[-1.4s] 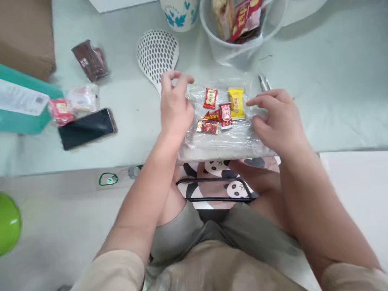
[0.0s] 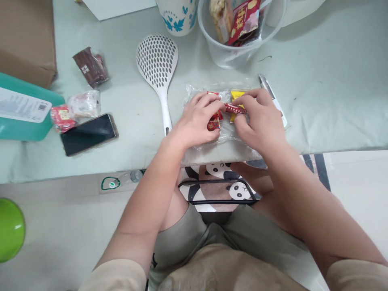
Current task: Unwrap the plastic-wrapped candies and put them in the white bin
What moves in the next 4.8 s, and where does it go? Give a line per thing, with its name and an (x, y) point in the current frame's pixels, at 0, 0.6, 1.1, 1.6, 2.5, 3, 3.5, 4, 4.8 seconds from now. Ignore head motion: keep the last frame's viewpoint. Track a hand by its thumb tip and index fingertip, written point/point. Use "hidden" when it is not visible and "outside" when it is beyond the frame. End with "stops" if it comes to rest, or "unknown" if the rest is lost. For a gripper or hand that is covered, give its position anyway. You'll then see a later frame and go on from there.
clear plastic wrap: (223, 131) (223, 131) (223, 131) (223, 131) (223, 131) (226, 116) (224, 115) (235, 109) (235, 109)
yellow and red-white candy pair: (235, 105) (236, 106) (264, 91) (259, 61) (224, 44) stops
dark red and gold candies: (214, 122) (216, 122) (217, 125) (218, 124) (215, 118) (211, 115) (205, 99) (197, 84) (238, 34)
small red candy with cream label: (213, 95) (213, 95) (211, 96) (208, 96) (208, 100) (214, 103) stops
left hand: (213, 129)/(225, 111) (214, 130)/(225, 115) (212, 132)/(223, 118) (212, 132)/(225, 115) (212, 123)/(217, 113) (213, 125)/(218, 112) (213, 111)/(212, 95) (218, 90)/(202, 78) (216, 107)/(211, 106)
right hand: (239, 115)/(231, 107) (235, 118)/(231, 109) (258, 101)/(261, 88) (248, 73)/(250, 53) (223, 128)/(216, 122) (227, 128)/(219, 124) (225, 131)/(220, 134) (222, 130)/(218, 134) (222, 131)/(218, 134)

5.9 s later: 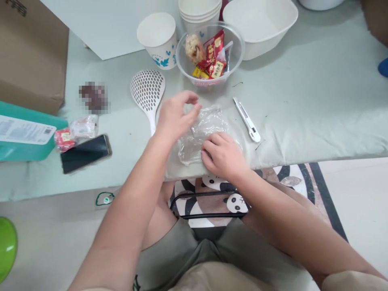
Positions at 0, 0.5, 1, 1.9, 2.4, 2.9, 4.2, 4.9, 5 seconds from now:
clear plastic wrap: (203, 133) (194, 131) (186, 138) (191, 142) (190, 160) (195, 147) (199, 134) (177, 141) (174, 143)
left hand: (200, 108)/(199, 105) (169, 110)/(168, 114) (163, 115)/(159, 122) (162, 115)/(171, 128) (161, 113)/(177, 132) (156, 101)/(171, 117) (171, 108)/(175, 125) (144, 113)/(160, 130) (138, 116)/(152, 137)
right hand: (203, 149)/(203, 154) (214, 144)/(212, 137) (202, 128)/(205, 138) (230, 114)/(217, 132) (215, 133)/(209, 133) (227, 123)/(230, 128) (241, 115)/(237, 123) (226, 122)/(213, 137) (226, 124)/(212, 135)

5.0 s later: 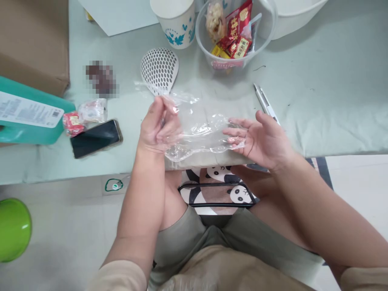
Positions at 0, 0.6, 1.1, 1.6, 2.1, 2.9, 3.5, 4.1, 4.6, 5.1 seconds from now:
clear plastic wrap: (199, 125) (207, 153) (211, 126) (210, 118) (223, 114) (229, 110) (228, 117) (227, 120) (220, 114) (221, 113)
left hand: (158, 94)/(172, 119) (164, 89)/(178, 124) (169, 86)/(175, 108) (173, 82)/(187, 96) (182, 89)/(186, 100) (205, 128)/(200, 94) (201, 145)/(207, 118) (204, 121)/(204, 121) (187, 111)/(188, 104) (189, 107)/(183, 107)
right hand: (253, 108)/(231, 121) (242, 138)/(231, 133) (247, 118)/(257, 115) (260, 108)/(258, 107) (262, 106)/(273, 111) (269, 100)/(277, 108) (265, 102)/(272, 109) (265, 104)/(266, 110) (256, 111)/(259, 107) (262, 112)/(269, 112)

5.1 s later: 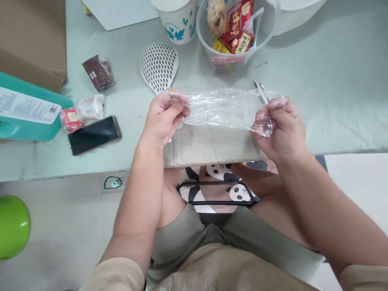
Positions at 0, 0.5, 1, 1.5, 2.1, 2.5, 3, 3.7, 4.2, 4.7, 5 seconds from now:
clear plastic wrap: (221, 109) (220, 117) (223, 109) (220, 113) (223, 112) (223, 116) (226, 110) (226, 107) (229, 110) (229, 110) (230, 107)
left hand: (189, 103)/(183, 103) (182, 91)/(190, 107) (195, 108)/(186, 94) (196, 107)/(188, 98) (196, 102)/(188, 113) (193, 98)/(184, 111) (192, 98)/(182, 102) (181, 92)/(185, 97) (200, 103)/(194, 97) (195, 108)/(192, 90) (194, 110)/(191, 95)
right hand: (263, 109)/(270, 109) (281, 97)/(259, 127) (254, 111)/(266, 100) (246, 114)/(258, 115) (253, 109)/(264, 112) (259, 118)/(269, 113) (261, 116)/(269, 111) (257, 114)/(269, 111) (257, 117)/(264, 113) (255, 114)/(266, 113) (259, 112)/(272, 111)

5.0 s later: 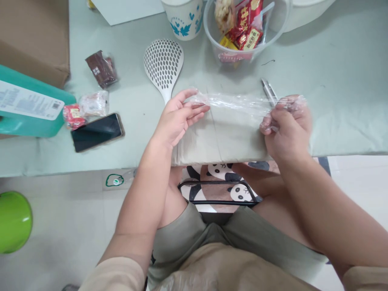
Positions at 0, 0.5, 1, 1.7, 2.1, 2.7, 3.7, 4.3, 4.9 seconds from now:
clear plastic wrap: (236, 105) (229, 120) (230, 148) (228, 146) (228, 142) (230, 147) (230, 138) (228, 142) (226, 144)
left hand: (199, 108)/(197, 92) (191, 90)/(189, 90) (241, 127)/(237, 119) (245, 128)/(235, 105) (222, 119)/(225, 110) (242, 124)/(228, 120) (225, 109)/(220, 111) (239, 123)/(227, 127) (235, 129)/(227, 127)
right hand: (267, 110)/(281, 109) (276, 104)/(266, 124) (232, 125)/(239, 128) (236, 122)/(242, 114) (244, 121)/(247, 112) (245, 124)/(247, 115) (249, 121)/(245, 115) (244, 126)/(239, 119) (244, 127)/(239, 121)

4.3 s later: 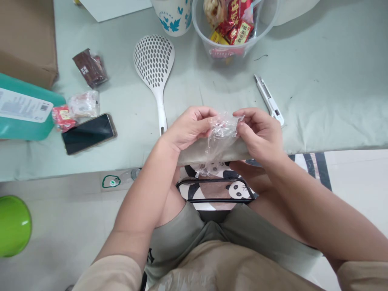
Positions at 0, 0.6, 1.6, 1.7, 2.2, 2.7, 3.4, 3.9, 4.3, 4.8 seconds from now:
clear plastic wrap: (219, 141) (219, 143) (215, 146) (215, 146) (216, 147) (208, 133) (219, 147) (220, 146) (222, 145) (225, 140)
left hand: (230, 121)/(218, 126) (227, 128)/(219, 125) (234, 126)/(223, 121) (230, 127)/(222, 121) (230, 123)/(222, 120) (212, 98)/(207, 108) (231, 127)/(226, 121) (224, 114)/(221, 123) (218, 117)/(212, 123) (211, 106)/(206, 118)
right hand: (236, 125)/(231, 118) (236, 126)/(230, 120) (236, 125)/(231, 122) (236, 124)/(231, 121) (234, 122)/(231, 122) (238, 119)/(234, 117) (220, 127)/(223, 111) (222, 124)/(223, 125) (225, 123)/(225, 124) (240, 115)/(237, 117)

